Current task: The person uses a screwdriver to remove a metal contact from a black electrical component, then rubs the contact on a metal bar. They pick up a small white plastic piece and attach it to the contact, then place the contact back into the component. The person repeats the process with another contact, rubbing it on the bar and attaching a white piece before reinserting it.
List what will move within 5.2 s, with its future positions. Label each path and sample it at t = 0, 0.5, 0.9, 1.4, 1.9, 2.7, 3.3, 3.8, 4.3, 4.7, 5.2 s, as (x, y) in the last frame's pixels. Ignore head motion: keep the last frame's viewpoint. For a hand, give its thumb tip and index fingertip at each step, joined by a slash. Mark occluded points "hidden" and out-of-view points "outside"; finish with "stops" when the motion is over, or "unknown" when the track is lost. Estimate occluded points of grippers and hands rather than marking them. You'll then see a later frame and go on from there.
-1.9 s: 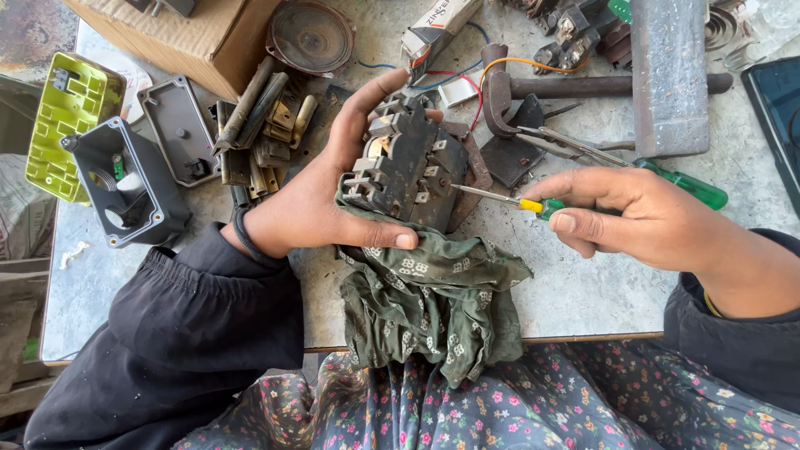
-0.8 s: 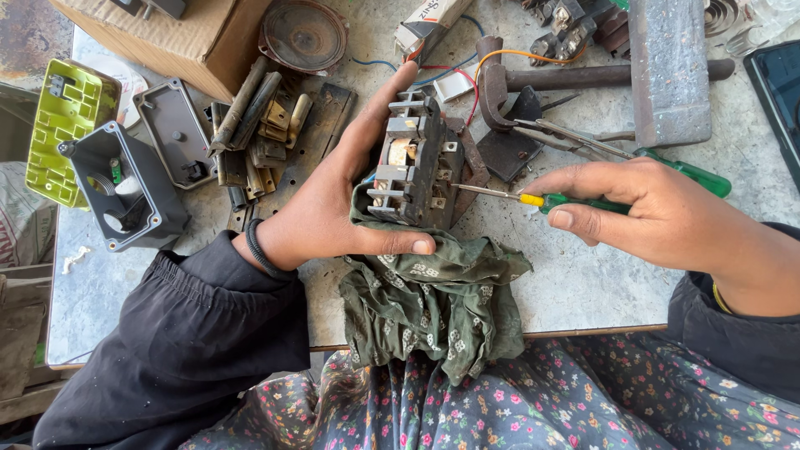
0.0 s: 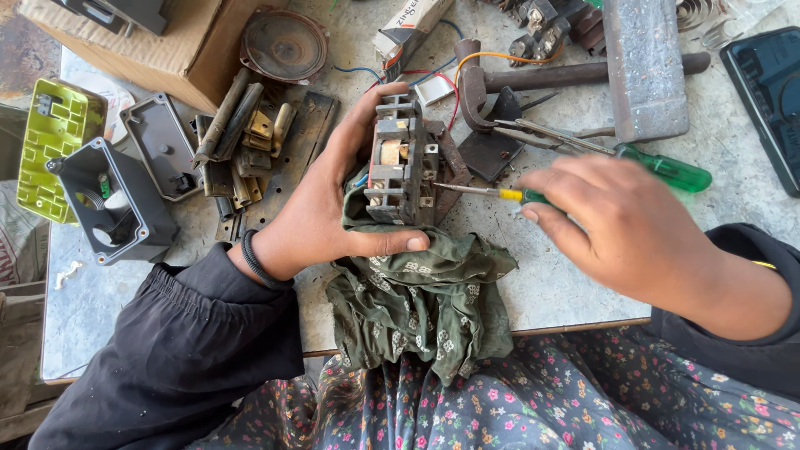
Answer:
left hand: (415, 247)/(391, 96) (419, 246)/(390, 84) (417, 245)/(385, 81) (415, 245)/(385, 83) (416, 244)/(383, 81) (418, 246)/(382, 81) (416, 250)/(380, 87) stops
right hand: (530, 218)/(528, 181) (537, 211)/(523, 172) (521, 205)/(531, 169) (532, 201)/(539, 157) (541, 198)/(532, 168) (537, 203)/(517, 163) (527, 208)/(537, 174) (530, 213)/(533, 179) (530, 208)/(525, 180) (529, 209)/(508, 180) (543, 196)/(520, 175)

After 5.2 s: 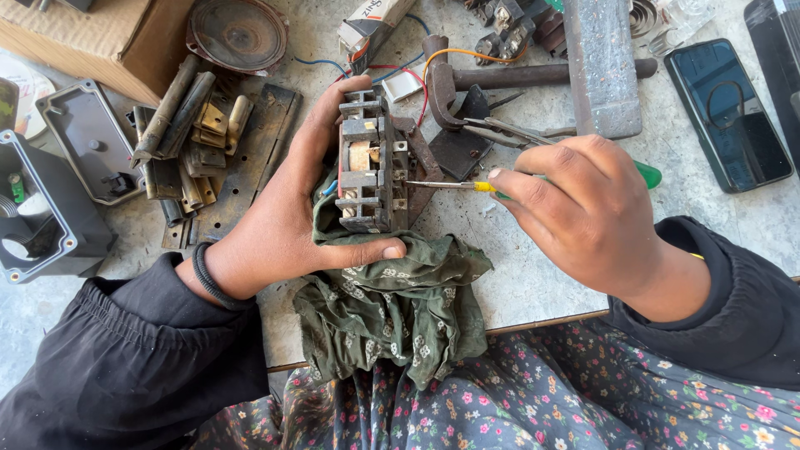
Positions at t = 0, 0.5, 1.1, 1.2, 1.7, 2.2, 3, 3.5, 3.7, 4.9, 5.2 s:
black electrical contactor: (371, 161) (372, 160) (354, 158) (350, 157) (344, 158) (342, 162) (317, 142) stops
green screwdriver with yellow collar: (490, 188) (498, 179) (455, 164) stops
small angled metal contact piece: hidden hidden hidden hidden hidden hidden (728, 39) (774, 30) (767, 38) (721, 7) (710, 8)
left hand: (396, 254)/(359, 79) (394, 252)/(354, 77) (381, 247)/(337, 64) (373, 245)/(330, 64) (358, 212)/(347, 80) (335, 176)/(350, 120) (571, 284)/(609, 228) (620, 177)/(646, 82) (596, 165)/(617, 68) (570, 189)/(602, 102) (569, 188)/(599, 103)
right hand: (512, 197)/(496, 175) (491, 201)/(500, 170) (580, 84)/(594, 50) (643, 6)/outside outside outside (693, 64)/(725, 29) outside outside/(750, 29) outside/(727, 6) outside/(722, 9)

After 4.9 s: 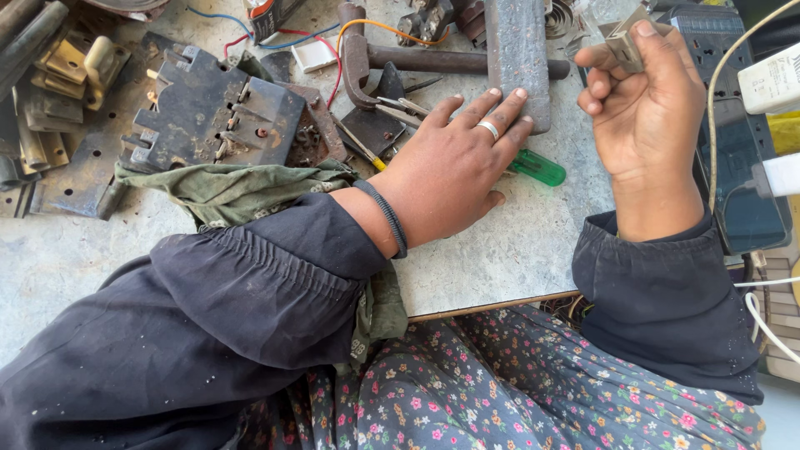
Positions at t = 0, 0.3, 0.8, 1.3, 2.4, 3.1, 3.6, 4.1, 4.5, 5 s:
small angled metal contact piece: (629, 42) (620, 42) (616, 40) (616, 33) (556, 56) (585, 52) (580, 50) (571, 49) (566, 76) (566, 75)
left hand: (493, 198)/(525, 115) (492, 197)/(523, 116) (491, 199)/(522, 115) (490, 200)/(522, 115) (499, 199)/(524, 126) (501, 201)/(526, 126) (503, 199)/(523, 131) (501, 196)/(528, 128) (507, 193)/(522, 131) (527, 75)/(560, 8)
right hand: (651, 36)/(634, 43) (641, 37)/(629, 45) (628, 31)/(622, 37) (612, 30)/(620, 17) (531, 80)/(529, 59) (549, 73)/(551, 58) (548, 85)/(545, 73) (537, 80)/(532, 74) (540, 88)/(533, 78) (546, 90)/(546, 74)

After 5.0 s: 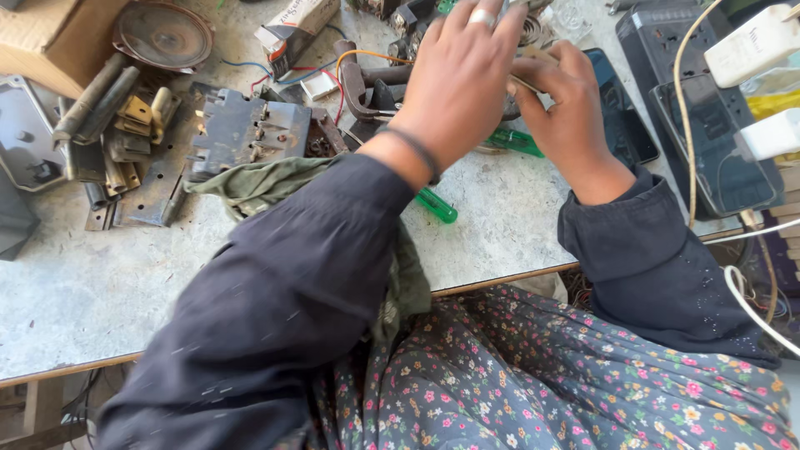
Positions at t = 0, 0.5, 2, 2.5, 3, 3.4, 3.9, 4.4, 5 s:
small angled metal contact piece: (530, 70) (557, 45) (645, 22) (623, 31) (559, 46) (574, 24) (593, 10) (523, 61) (535, 39)
flat grey rectangular bar: (502, 54) (512, 59) (549, 24) (517, 30) (509, 30) (539, 76) (534, 92) (463, 21) (480, 14)
left hand: (492, 73)/(508, 14) outside outside/(571, 6) outside outside outside/(557, 18) outside/(552, 44) outside outside
right hand: (515, 85)/(512, 71) (542, 55)/(545, 24) (623, 29)/outside (589, 47)/(606, 7) (532, 54)/(540, 24) (563, 20)/outside outside (513, 76)/(506, 47) (520, 63)/(516, 30)

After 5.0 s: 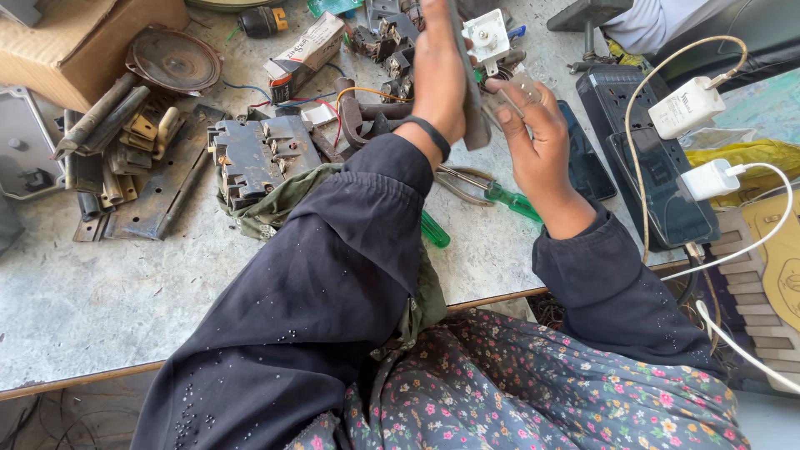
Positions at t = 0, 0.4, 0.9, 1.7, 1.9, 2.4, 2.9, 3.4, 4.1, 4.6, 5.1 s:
small angled metal contact piece: (512, 96) (550, 87) (565, 78) (562, 83) (562, 81) (549, 87) (549, 92) (549, 95) (522, 113) (520, 113) (523, 101)
flat grey rectangular bar: (468, 75) (478, 99) (449, 91) stops
left hand: (426, 1)/(469, 33) (450, 30)/(488, 62) (498, 51)/(457, 5) (544, 69)/(549, 65) (542, 70)/(548, 62) (540, 74)/(547, 65) (537, 78)/(544, 67) (548, 82)/(554, 70) (460, 19)/(466, 14) (447, 18)/(452, 17) (461, 23)/(468, 19)
right hand: (501, 113)/(497, 89) (579, 75)/(537, 57) (595, 69)/(548, 55) (589, 73)/(543, 86) (593, 72)/(545, 90) (571, 80)/(531, 93) (562, 85)/(538, 73) (562, 89)/(561, 45) (520, 101)/(508, 81) (525, 97)/(503, 87) (538, 85)/(512, 81)

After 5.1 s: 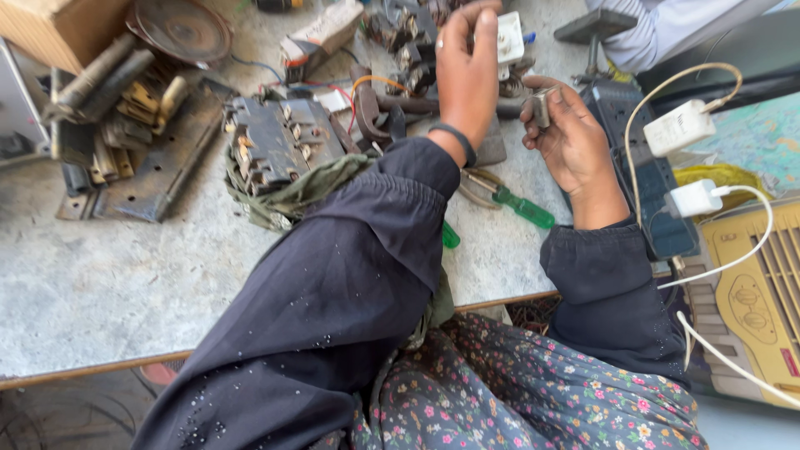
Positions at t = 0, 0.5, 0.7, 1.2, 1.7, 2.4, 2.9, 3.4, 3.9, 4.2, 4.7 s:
small angled metal contact piece: (539, 108) outside outside (618, 5) (617, 5) (610, 5) (610, 4) (605, 5) (605, 8) stops
left hand: (488, 19)/(494, 17) (549, 201)/(528, 177) (535, 215)/(523, 193) (523, 207)/(526, 178) (530, 192)/(523, 167) stops
right hand: (557, 93)/(529, 85) outside outside outside outside outside outside outside outside stops

